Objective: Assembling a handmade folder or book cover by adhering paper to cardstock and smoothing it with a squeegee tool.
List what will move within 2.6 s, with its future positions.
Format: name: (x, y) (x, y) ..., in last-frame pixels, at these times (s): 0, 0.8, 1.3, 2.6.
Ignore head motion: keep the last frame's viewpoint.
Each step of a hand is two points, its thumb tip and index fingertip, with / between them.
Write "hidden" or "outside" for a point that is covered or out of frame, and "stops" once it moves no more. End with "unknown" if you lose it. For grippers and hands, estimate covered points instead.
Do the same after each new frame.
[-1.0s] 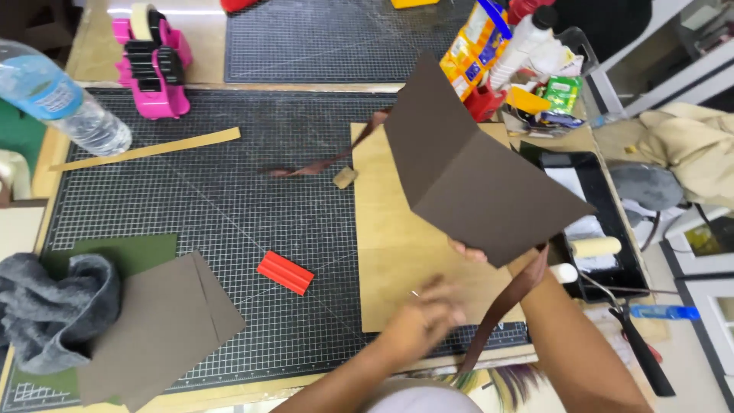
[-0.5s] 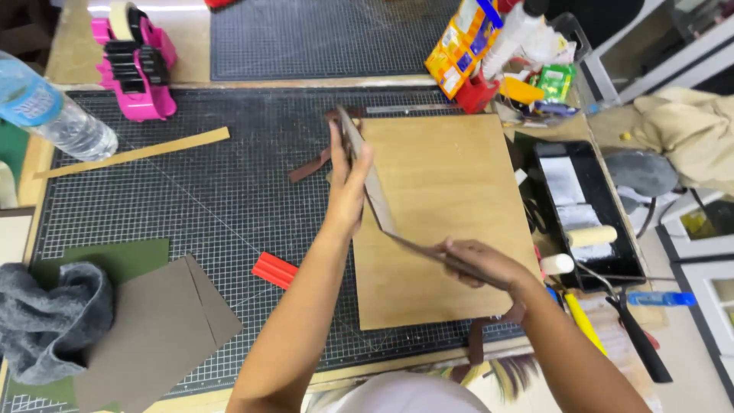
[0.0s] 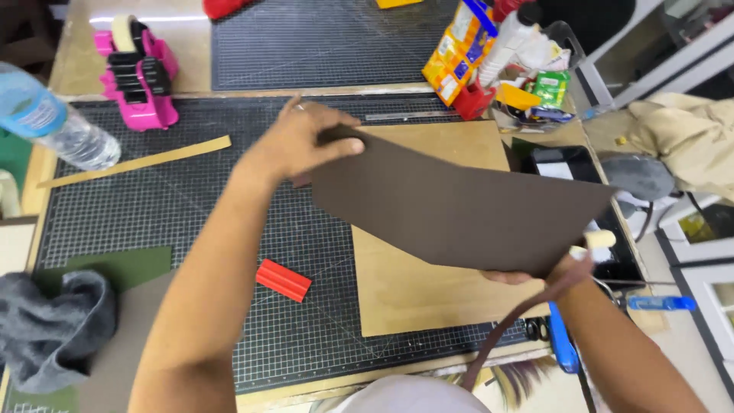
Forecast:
brown book cover with ribbons: (450, 213) (469, 196) (503, 167) (435, 256)
left hand: (359, 147)/(360, 129) (390, 101)/(393, 95) (383, 43)/(385, 39) (415, 100)/(416, 100)
right hand: (473, 256)/(454, 259) (497, 223)/(481, 212) (535, 221)/(526, 199) (482, 300)/(486, 291)

